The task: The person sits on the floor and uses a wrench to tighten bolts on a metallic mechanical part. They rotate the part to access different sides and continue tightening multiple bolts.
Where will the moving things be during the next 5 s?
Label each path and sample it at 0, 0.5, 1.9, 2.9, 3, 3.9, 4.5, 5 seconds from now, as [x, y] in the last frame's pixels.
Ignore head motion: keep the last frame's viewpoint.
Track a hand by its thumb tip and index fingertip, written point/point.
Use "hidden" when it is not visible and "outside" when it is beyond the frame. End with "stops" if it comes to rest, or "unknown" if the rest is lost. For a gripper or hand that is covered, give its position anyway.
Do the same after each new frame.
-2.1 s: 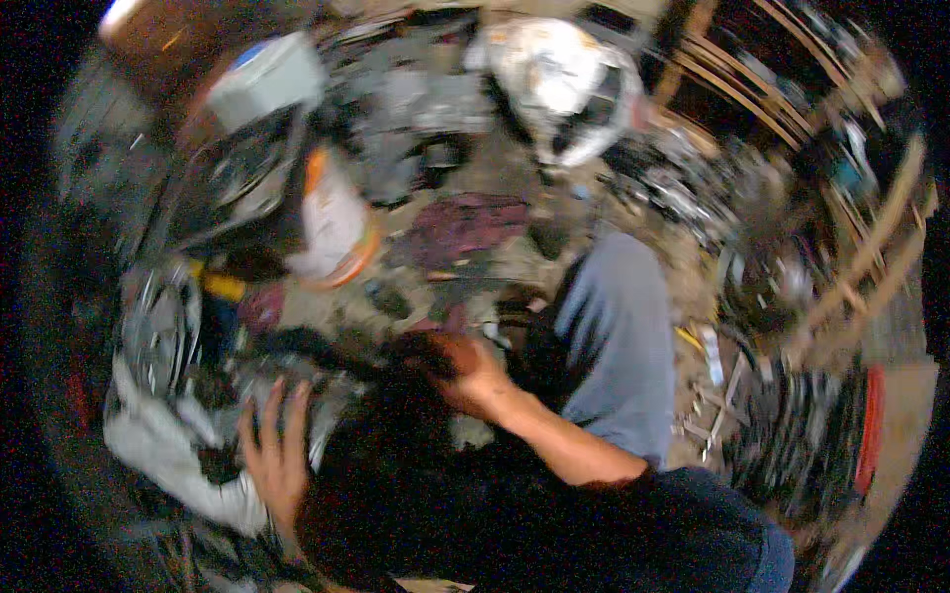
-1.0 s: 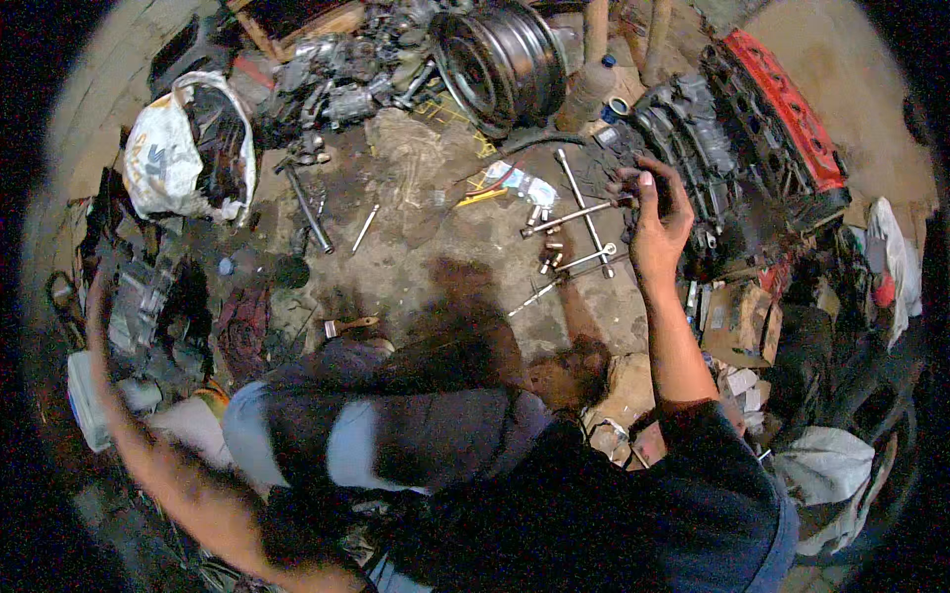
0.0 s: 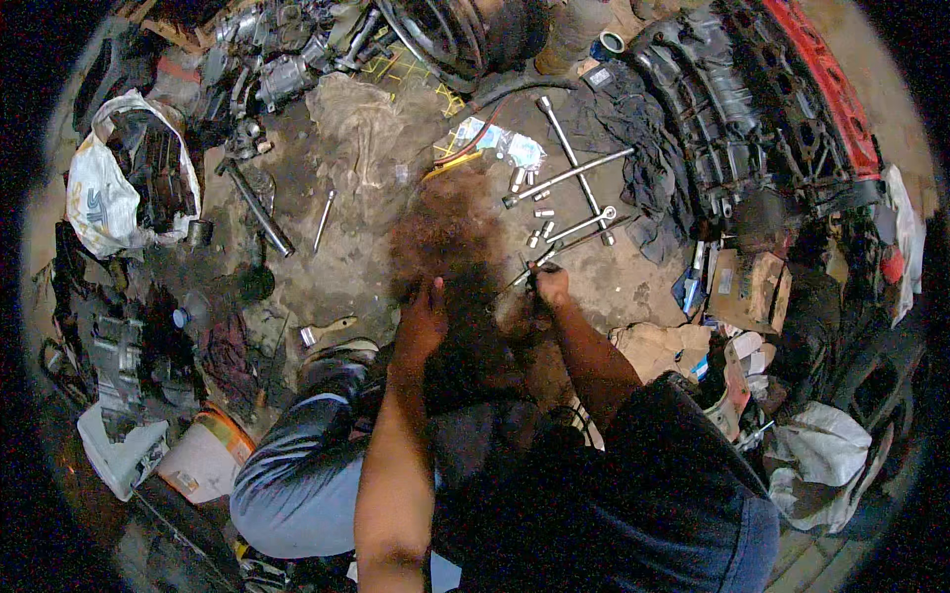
long offset ring wrench: [524, 276] [552, 246] [290, 569] outside outside [265, 544] [286, 542] [357, 564]
left hand: [441, 285]/[432, 273] [461, 276]/[469, 275] [278, 412]/[265, 377] outside outside outside outside outside
right hand: [531, 263]/[531, 271] [568, 230]/[560, 235] [390, 430]/[372, 319] [215, 525]/[181, 530] [236, 532]/[207, 535] [260, 520]/[256, 520] [284, 492]/[281, 514] [388, 516]/[380, 519]

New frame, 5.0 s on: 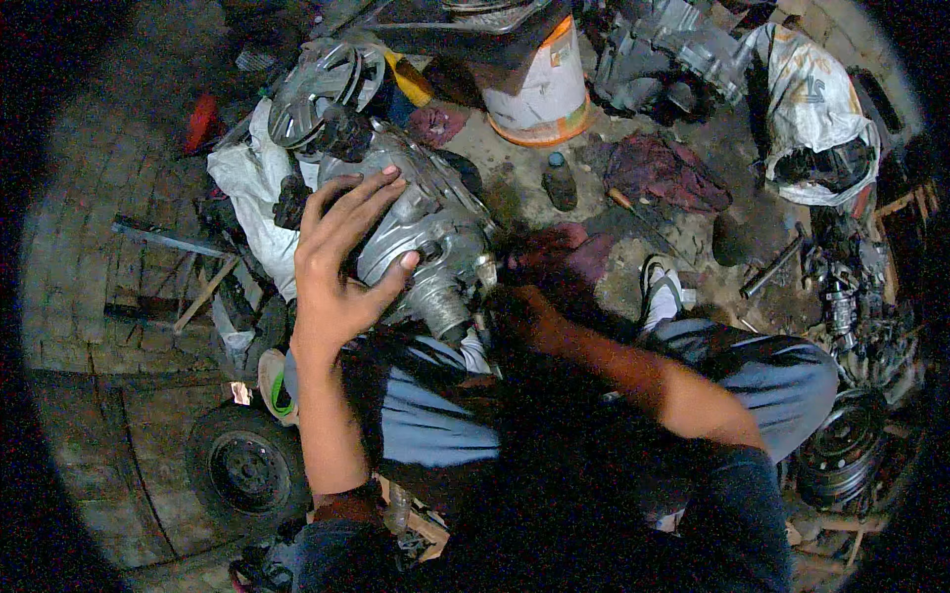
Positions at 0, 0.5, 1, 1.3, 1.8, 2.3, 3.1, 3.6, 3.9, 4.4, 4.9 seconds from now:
long offset ring wrench: [491, 304] [462, 347] [593, 289] [601, 247] [600, 208] [557, 253] [642, 274] [711, 302] [728, 308] [676, 234] [574, 175]
silver metal gear housing: [408, 230] [380, 251] [400, 240] [409, 224] [419, 212] [415, 208] [406, 205] [417, 218] [417, 213] [399, 202] [397, 204]
left hand: [406, 254]/[401, 185] [374, 287]/[373, 220] [403, 240]/[397, 193] [419, 225]/[409, 178] [420, 218]/[415, 171] [417, 225]/[414, 171] [415, 223]/[411, 176] [407, 222]/[408, 175] [408, 223]/[408, 175] [416, 229]/[421, 166] [419, 234]/[433, 172]
right hand: [493, 324]/[483, 306] [474, 377]/[466, 359] [584, 302]/[568, 282] [599, 275]/[576, 244] [610, 230]/[587, 211] [552, 262]/[548, 247] [700, 228]/[673, 275] [818, 270]/[782, 319] [827, 283]/[786, 335] [794, 187]/[764, 186] [683, 71]/[640, 113]

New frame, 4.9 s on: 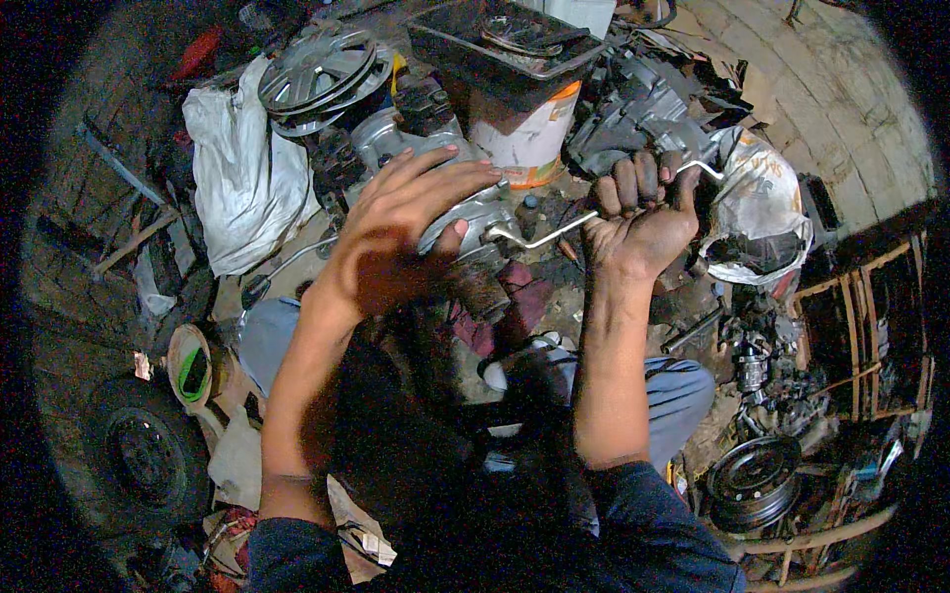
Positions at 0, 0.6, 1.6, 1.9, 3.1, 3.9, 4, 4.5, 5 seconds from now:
long offset ring wrench: [601, 212] [587, 244] [569, 237] [564, 237] [536, 291] [548, 282] [542, 280] [579, 221] [563, 237]
silver metal gear housing: [430, 193] [435, 194] [440, 186] [440, 189] [392, 212] [398, 211] [395, 219] [397, 221] [402, 211]
left hand: [457, 225]/[491, 174] [477, 223]/[493, 172] [507, 213]/[511, 163] [521, 229]/[521, 187] [448, 280]/[494, 231] [497, 314]/[481, 255] [496, 315]/[480, 256] [470, 287]/[489, 197] [474, 278]/[480, 188]
right hand: [701, 161]/[668, 180] [654, 224]/[637, 224] [631, 207]/[616, 228] [622, 209]/[609, 222] [630, 284]/[630, 293] [646, 278]/[622, 254] [633, 286]/[607, 257] [774, 194]/[746, 139] [791, 143]/[677, 140]

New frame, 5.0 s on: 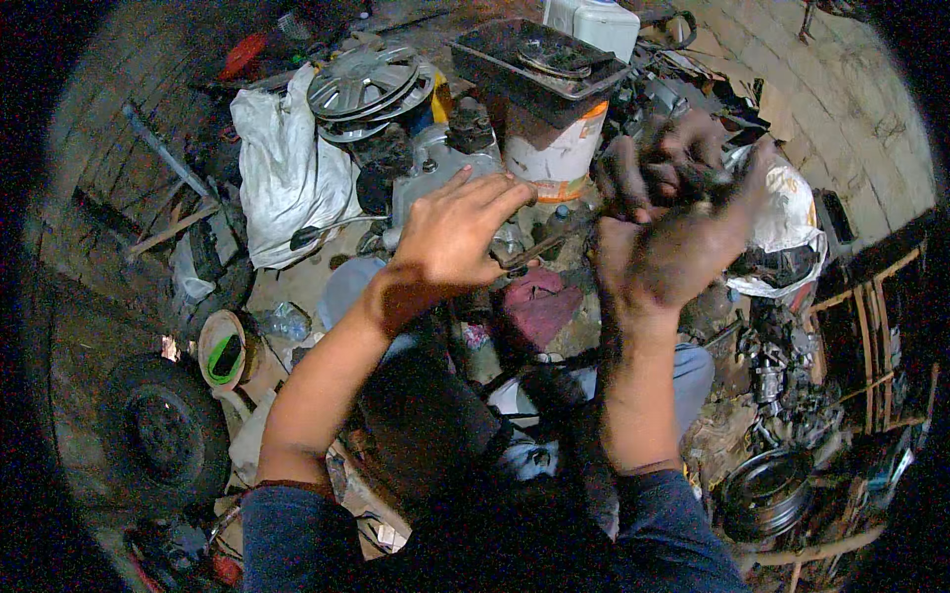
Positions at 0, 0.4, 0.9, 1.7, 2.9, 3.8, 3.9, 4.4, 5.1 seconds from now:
long offset ring wrench: [591, 216] [567, 226] [665, 229] [560, 280] [614, 162] [661, 212] [626, 223] [574, 263] [610, 230]
silver metal gear housing: [457, 205] [461, 200] [462, 203] [467, 202] [477, 195] [475, 195] [470, 193] [471, 193] [442, 199]
left hand: [516, 265]/[524, 188] [489, 268]/[510, 190] [501, 268]/[519, 190] [515, 271]/[528, 186] [514, 249]/[528, 220] [539, 273]/[535, 179] [537, 277]/[534, 178] [536, 260]/[530, 177] [525, 256]/[515, 188]
right hand: [760, 142]/[671, 144] [710, 102]/[623, 150] [808, 142]/[784, 173] [635, 292]/[623, 305] [699, 108]/[666, 78] [785, 158]/[758, 161] [739, 196]/[721, 214] [646, 257]/[636, 270] [507, 119]/[466, 106]

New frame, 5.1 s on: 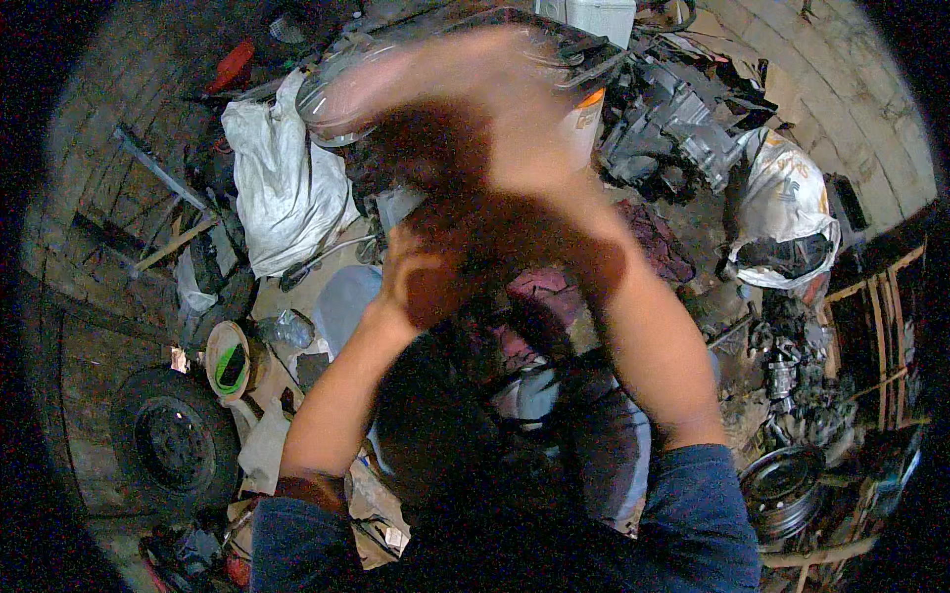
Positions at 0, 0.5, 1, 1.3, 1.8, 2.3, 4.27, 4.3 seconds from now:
long offset ring wrench: [606, 234] [662, 177] [667, 284] [638, 278] [587, 225] [585, 239] [578, 250] [581, 249]
silver metal gear housing: [423, 208] [456, 204] [456, 201] [465, 197] [478, 196] [466, 194] stops
left hand: [514, 264]/[501, 191] [496, 258]/[522, 220] [510, 245]/[517, 225] [500, 253]/[514, 186] [499, 268]/[490, 204] [506, 269]/[491, 210] [508, 250]/[532, 217] [507, 250]/[532, 217]
right hand: [441, 131]/[406, 117] [807, 114]/[771, 84] [770, 241]/[738, 216] [751, 227]/[720, 209] [687, 181]/[654, 191] [660, 217]/[632, 201] [645, 257]/[615, 219] [639, 272]/[610, 234]

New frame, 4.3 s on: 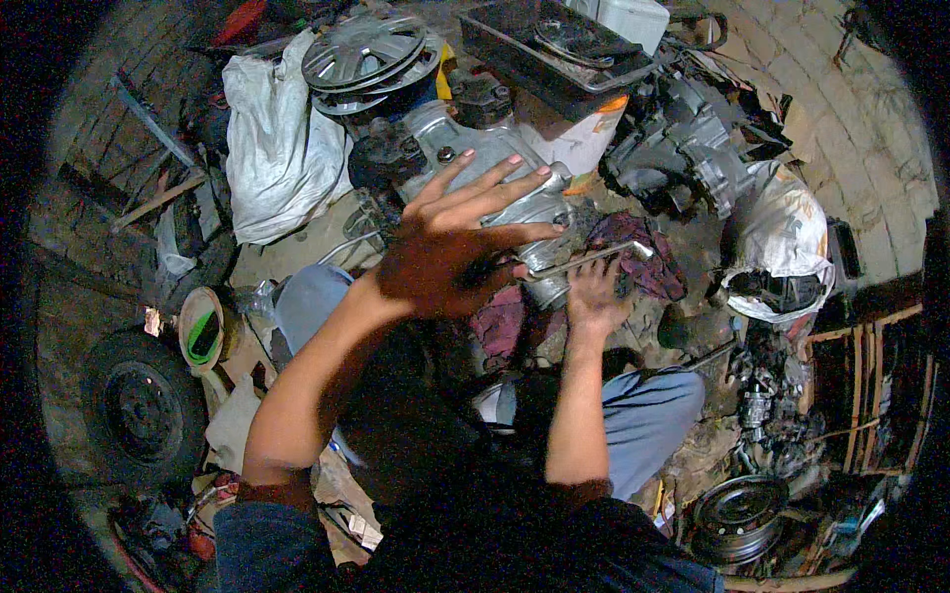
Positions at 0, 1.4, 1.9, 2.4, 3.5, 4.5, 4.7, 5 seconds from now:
long offset ring wrench: [583, 259] [463, 333] [665, 298] [589, 252] [573, 252] [476, 342] [480, 350] [604, 369]
left hand: [523, 263]/[555, 232] [498, 279]/[508, 197] [515, 299]/[513, 199] [517, 266]/[505, 208] [505, 264]/[508, 211] [497, 289]/[517, 256] [502, 294]/[521, 257] [506, 292]/[512, 220]
right hand: [638, 291]/[616, 249] [363, 444]/[345, 422] [824, 318]/[777, 301] [682, 228]/[657, 218] [756, 219]/[673, 190] [400, 463]/[385, 441] [420, 477]/[402, 456] [657, 474]/[638, 444]

